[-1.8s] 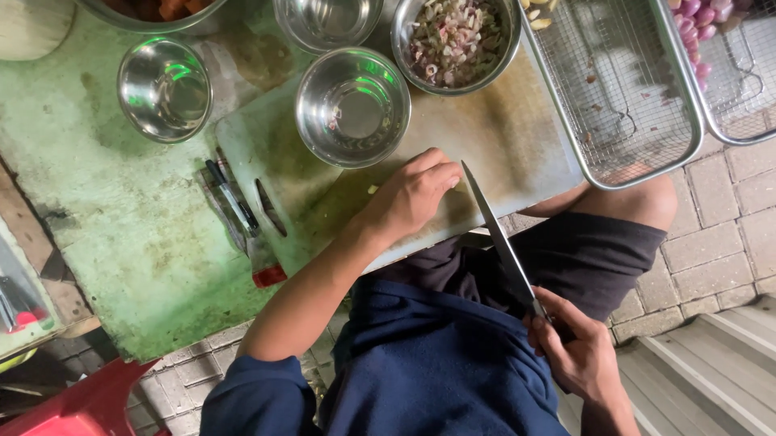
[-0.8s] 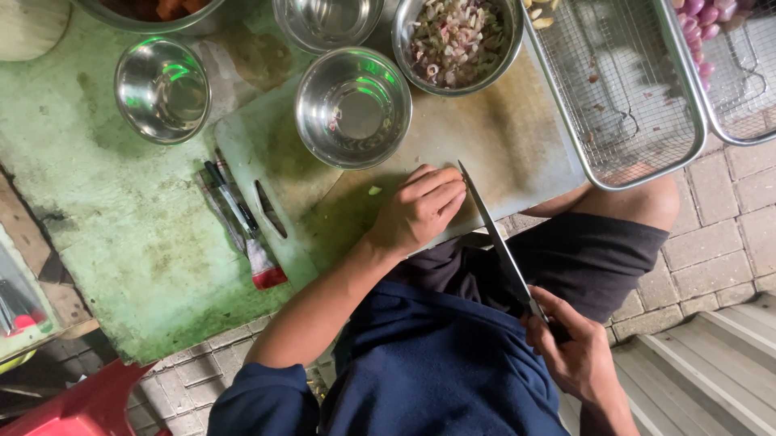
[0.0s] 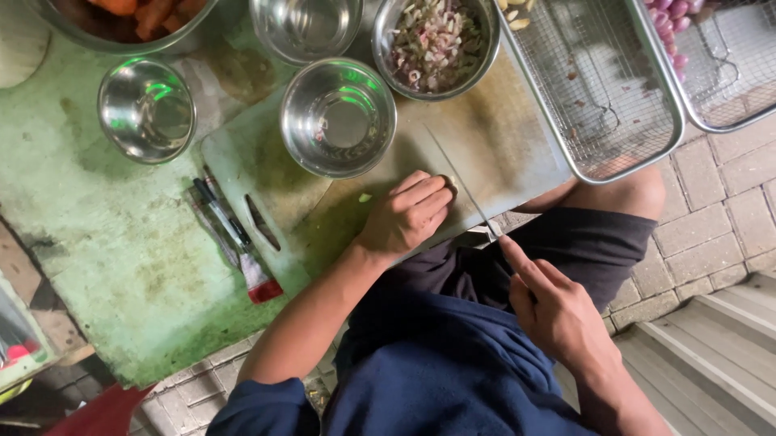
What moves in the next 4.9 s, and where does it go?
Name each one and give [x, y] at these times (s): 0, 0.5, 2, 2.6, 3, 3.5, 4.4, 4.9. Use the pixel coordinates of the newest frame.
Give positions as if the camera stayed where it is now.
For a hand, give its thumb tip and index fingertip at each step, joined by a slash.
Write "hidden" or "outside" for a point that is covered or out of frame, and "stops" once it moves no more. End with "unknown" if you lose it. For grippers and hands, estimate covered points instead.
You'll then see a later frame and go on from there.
chef's knife with black handle: [481, 216] [470, 208] [459, 196] [461, 199] [458, 192] [465, 193] [457, 193] [459, 189]
left hand: [438, 188]/[435, 212] [440, 183]/[437, 207] [441, 193]/[439, 200] [439, 187]/[435, 198] [439, 190]/[435, 200] [440, 191]/[432, 201] [446, 192]/[439, 201] [444, 188]/[441, 192]
right hand: [517, 281]/[506, 237] [503, 271]/[491, 229] [490, 259]/[476, 204] [490, 255]/[475, 201] [482, 237]/[466, 186] [492, 243]/[475, 191] [480, 253]/[471, 195] [484, 236]/[468, 181]

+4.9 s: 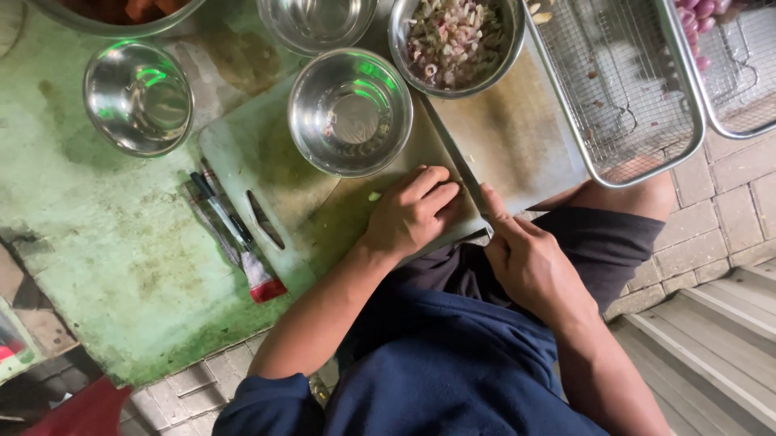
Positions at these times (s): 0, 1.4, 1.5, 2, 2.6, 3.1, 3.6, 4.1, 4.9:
chef's knife with black handle: [474, 190] [480, 196] [476, 197] [468, 193] [513, 220] [401, 181] [510, 197] [442, 150] [538, 239]
peeled garlic clove: hidden [465, 192] [464, 194] [462, 202] [459, 216] [419, 164] [452, 202] stops
left hand: [457, 188]/[454, 193] [460, 188]/[466, 189] [463, 190]/[463, 194] [459, 198]/[449, 208] [450, 226]/[452, 210] [397, 200]/[440, 178] [369, 182]/[354, 103] [346, 145]/[327, 103] [338, 145]/[335, 140]
right hand: [497, 239]/[483, 183] [499, 246]/[484, 187] [494, 246]/[483, 187] [483, 244]/[473, 185] [539, 292]/[543, 259] [449, 247]/[472, 219] [551, 257]/[572, 239] [496, 201]/[475, 177] [583, 299]/[565, 276]

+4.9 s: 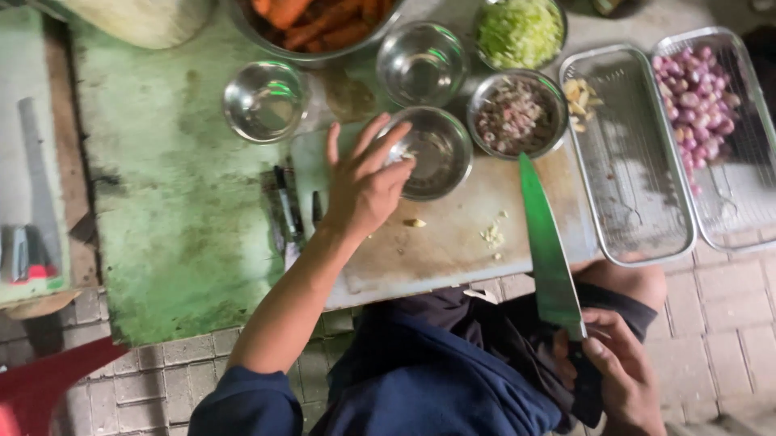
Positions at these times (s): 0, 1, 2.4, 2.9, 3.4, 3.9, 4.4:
chef's knife with black handle: [555, 285] [526, 319] [471, 277] [493, 292] [484, 284] [548, 319] [533, 313]
peeled garlic clove: [492, 235] [498, 241] [441, 158] [431, 156] [422, 153] [415, 152] [415, 152]
peeled garlic clove: [416, 223] [416, 223] [416, 223] [416, 223] [416, 223] [416, 223] [438, 225]
left hand: [415, 166]/[415, 162] [488, 237]/[502, 225] [441, 164]/[429, 141] [425, 155]/[415, 162] [456, 222]/[469, 170] [417, 156]/[422, 160] [444, 221]/[443, 221]
right hand: [588, 343]/[574, 322] [552, 359]/[541, 338] [505, 320]/[492, 296] [522, 328]/[511, 309] [517, 319]/[504, 299] [576, 363]/[565, 336] [549, 364]/[553, 335]

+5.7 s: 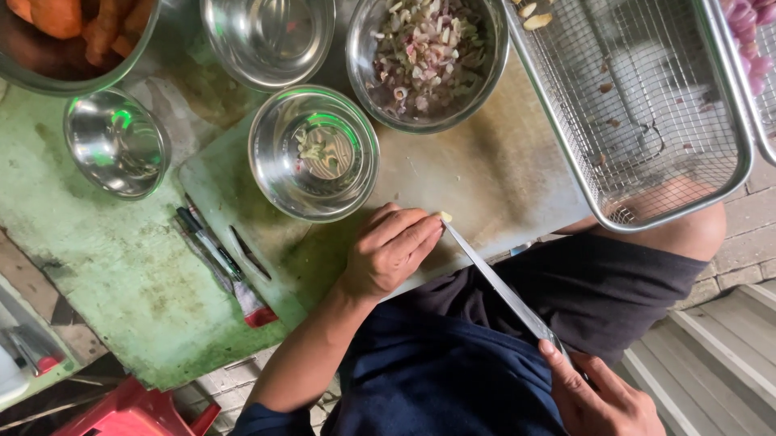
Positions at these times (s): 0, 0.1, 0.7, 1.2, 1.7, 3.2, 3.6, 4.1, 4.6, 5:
chef's knife with black handle: [527, 317] [528, 317] [529, 317] [528, 316] [518, 299] [521, 308] [519, 304] [520, 281] [517, 305] [508, 287]
right hand: [566, 364]/[549, 343] [568, 364]/[550, 344] [572, 371]/[552, 343] [568, 368]/[549, 340] [554, 349]/[531, 320] [559, 362]/[544, 331] [557, 358]/[539, 328] [551, 333]/[539, 304] [553, 360]/[541, 328] [543, 342]/[527, 307]

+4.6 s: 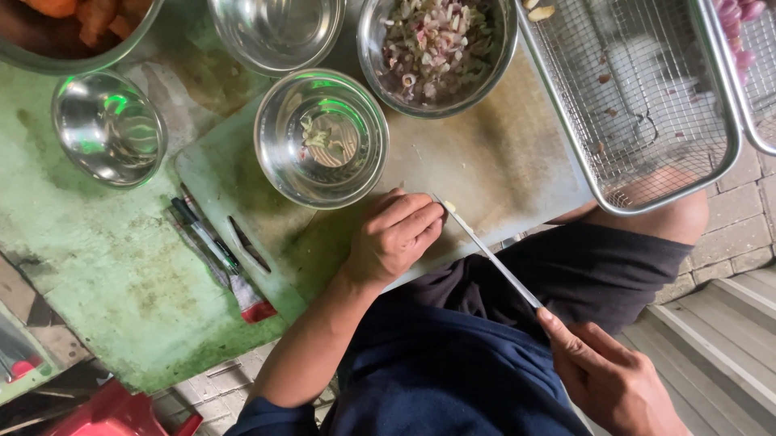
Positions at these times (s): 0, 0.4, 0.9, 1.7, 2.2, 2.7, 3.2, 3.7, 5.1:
chef's knife with black handle: [521, 291] [512, 273] [515, 282] [506, 260] [515, 283] [503, 263] [514, 281] stops
peeled garlic clove: [449, 207] [448, 207] [447, 208] [452, 197] [449, 202] [450, 200] [450, 203] [447, 202] [460, 195]
right hand: [557, 344]/[547, 311] [547, 326]/[533, 291] [551, 334]/[541, 300] [544, 313]/[533, 279] [551, 338]/[541, 302] [539, 316]/[528, 278] [551, 337]/[540, 300] stops

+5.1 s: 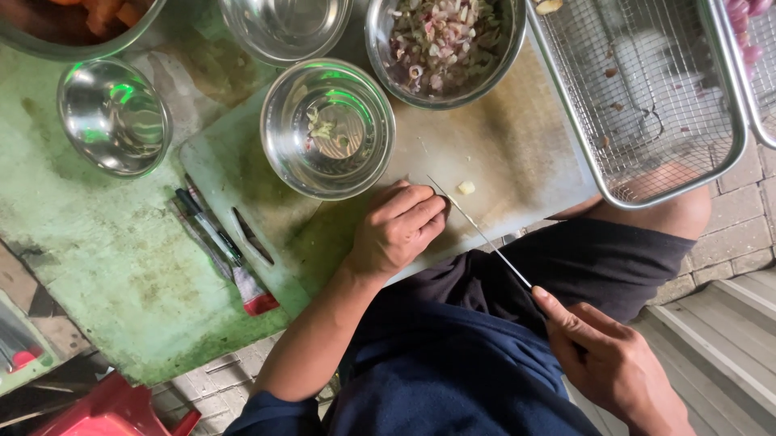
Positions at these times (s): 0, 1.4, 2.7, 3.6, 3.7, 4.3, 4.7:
peeled garlic clove: [466, 188] [466, 188] [466, 188] [466, 188] [466, 188] [454, 197] [452, 196]

